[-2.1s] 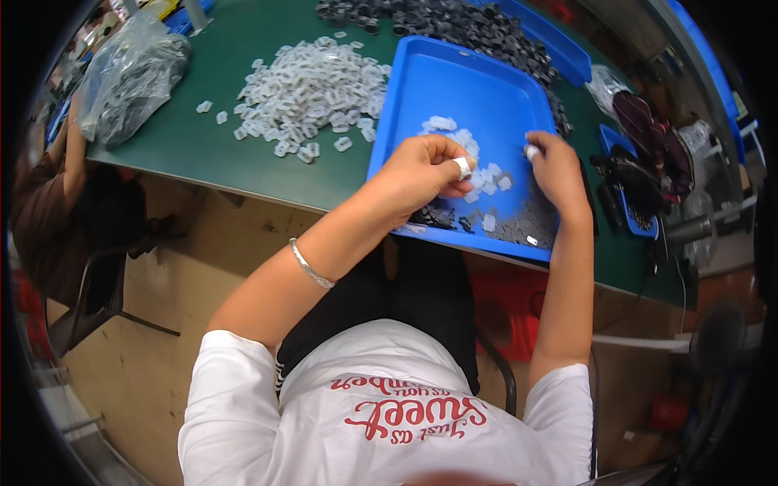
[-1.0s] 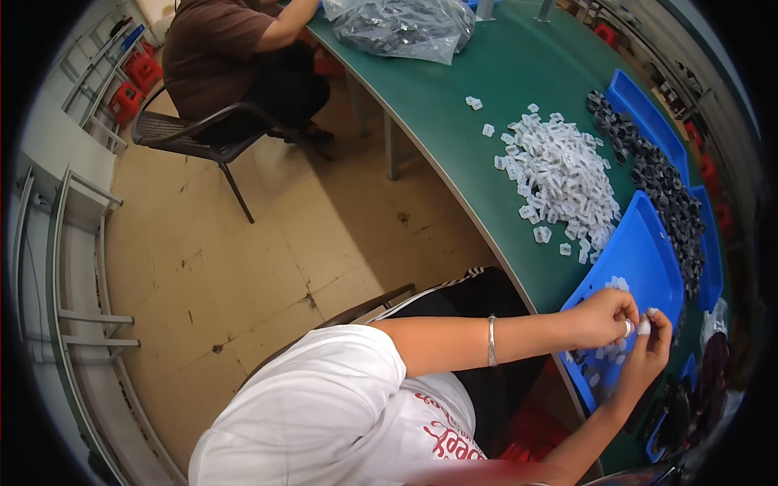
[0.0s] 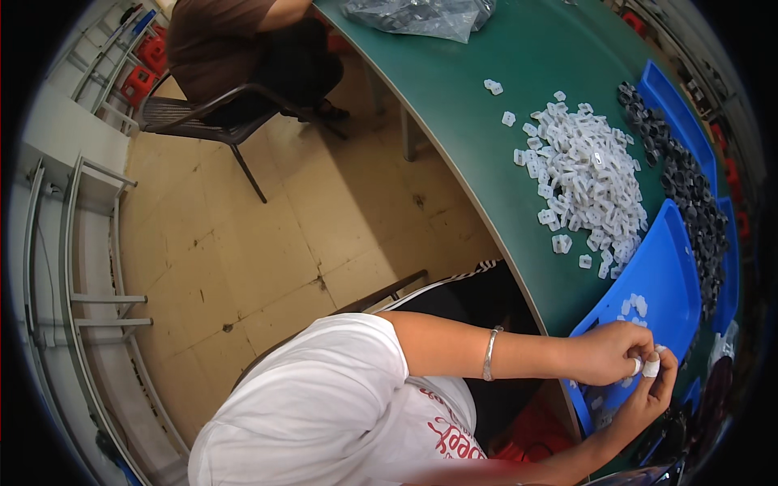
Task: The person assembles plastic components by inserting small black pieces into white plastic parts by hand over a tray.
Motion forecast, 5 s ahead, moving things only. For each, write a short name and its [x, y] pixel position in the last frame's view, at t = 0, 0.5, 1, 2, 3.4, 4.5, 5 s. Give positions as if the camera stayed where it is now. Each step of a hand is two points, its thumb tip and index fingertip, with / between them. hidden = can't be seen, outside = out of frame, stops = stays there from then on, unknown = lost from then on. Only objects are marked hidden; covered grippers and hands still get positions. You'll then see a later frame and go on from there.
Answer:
small white plastic part: [642, 361] [643, 365] [642, 364] [642, 363] [635, 362] [638, 369] [590, 298]
left hand: [636, 368]/[642, 362] [637, 368]/[644, 361] [636, 365]/[645, 359] [634, 362]/[642, 358] [629, 345]/[638, 338] [631, 353]/[637, 344] [631, 168]/[635, 158]
right hand: [654, 358]/[657, 351] [651, 360]/[656, 358] [653, 356]/[658, 355] [653, 358]/[658, 351] [635, 360]/[629, 358] [633, 361]/[629, 359] [596, 380]/[598, 368]

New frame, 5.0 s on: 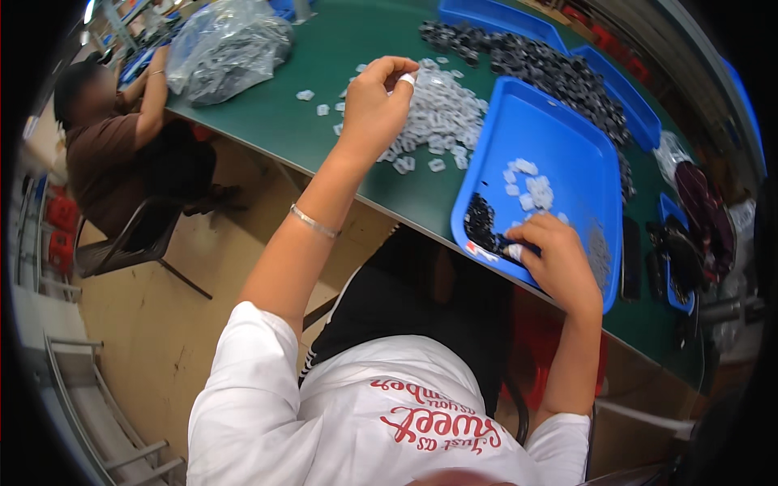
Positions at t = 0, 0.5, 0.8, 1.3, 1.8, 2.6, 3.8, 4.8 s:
small white plastic part: [438, 182] [337, 168] hidden hidden hidden hidden hidden hidden
left hand: [409, 74]/[412, 66] [488, 148]/[496, 135] [505, 172]/[517, 164] [274, 171]/[277, 160] [352, 224]/[355, 219] [405, 275]/[409, 271] [503, 188]/[509, 184] [533, 203]/[536, 202]
right hand: [523, 247]/[516, 236] [522, 241]/[521, 239] [529, 232]/[525, 226] [524, 238]/[522, 230] [519, 233]/[519, 228] [546, 212]/[543, 203] [537, 218]/[539, 211] [553, 209]/[559, 203]

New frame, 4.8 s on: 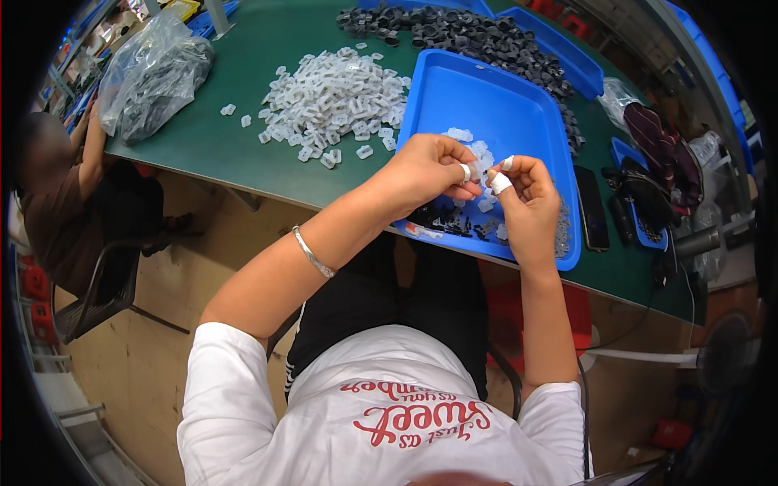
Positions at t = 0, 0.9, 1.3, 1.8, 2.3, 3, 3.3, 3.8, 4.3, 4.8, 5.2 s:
small white plastic part: [474, 177] [486, 183] [475, 161] [477, 174] stops
left hand: [474, 172]/[478, 171] [485, 182]/[485, 182] [478, 153]/[479, 147] [473, 169]/[479, 162] [474, 169]/[476, 165] [475, 169]/[477, 164] [474, 171]/[476, 165] [479, 172]/[480, 163] [480, 177]/[487, 171] [476, 173]/[481, 162] [475, 175]/[487, 165]
right hand: [497, 174]/[502, 167] [496, 177]/[503, 163] [546, 173]/[542, 163] [538, 190]/[527, 181] [537, 195]/[529, 185] [521, 180]/[519, 179] [509, 177]/[504, 174] [499, 173]/[496, 162] [507, 164]/[504, 157] [496, 182]/[493, 165] [493, 181]/[489, 167]

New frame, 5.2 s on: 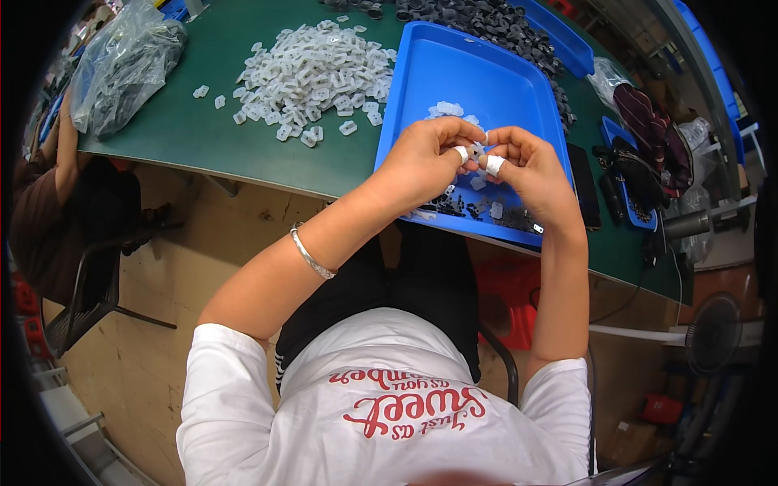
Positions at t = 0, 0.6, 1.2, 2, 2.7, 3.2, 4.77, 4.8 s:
small white plastic part: [475, 152] [473, 150] [462, 129] hidden hidden hidden hidden hidden
small white plastic part: hidden hidden hidden hidden [449, 127] [458, 148] stops
left hand: [468, 151]/[480, 141] [463, 147]/[476, 137] [465, 117]/[464, 109] [434, 138]/[446, 126] [452, 123]/[452, 119] [455, 151]/[454, 134] [464, 138]/[461, 126] [465, 138]/[461, 127]
right hand: [487, 158]/[482, 143] [489, 152]/[485, 139] [486, 149]/[486, 141] [443, 195]/[441, 186] [462, 166]/[456, 168] [473, 149]/[467, 151] [495, 196]/[486, 187] [495, 199]/[486, 191]

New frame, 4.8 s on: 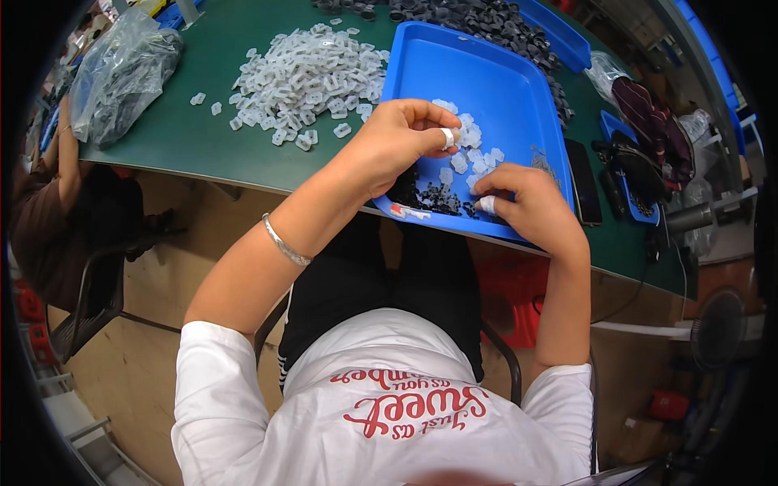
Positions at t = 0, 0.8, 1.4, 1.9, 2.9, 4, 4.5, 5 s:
small white plastic part: [455, 142] [455, 143] [449, 140] [456, 139] [470, 138] stops
left hand: [459, 137]/[456, 126] [457, 140]/[457, 129] [449, 136]/[449, 124] [480, 127]/[480, 118] [458, 137]/[462, 122] [469, 142]/[468, 130] [472, 141]/[470, 129] [464, 140]/[464, 129]
right hand: [492, 198]/[483, 189] [494, 203]/[481, 196] [485, 199]/[481, 193] [508, 129]/[505, 119] [491, 145]/[489, 134] [494, 140]/[495, 134] [485, 141]/[486, 136] [489, 145]/[486, 138]

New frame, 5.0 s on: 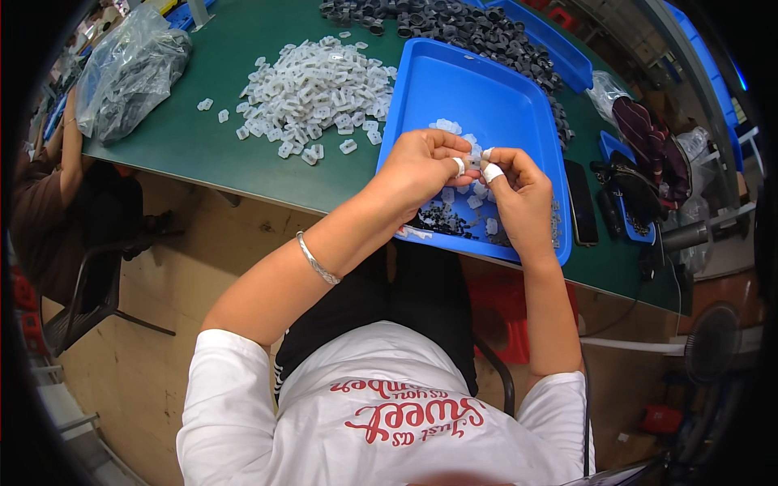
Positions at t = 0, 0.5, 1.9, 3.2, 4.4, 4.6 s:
left hand: [465, 161]/[466, 149] [469, 165]/[468, 152] [434, 188]/[448, 184] [449, 168]/[458, 158] [456, 167]/[462, 162] [452, 176]/[465, 163]
right hand: [489, 166]/[486, 159] [487, 167]/[486, 160] [472, 216]/[464, 209] [481, 177]/[481, 164] [485, 174]/[487, 149] [489, 172]/[493, 145]

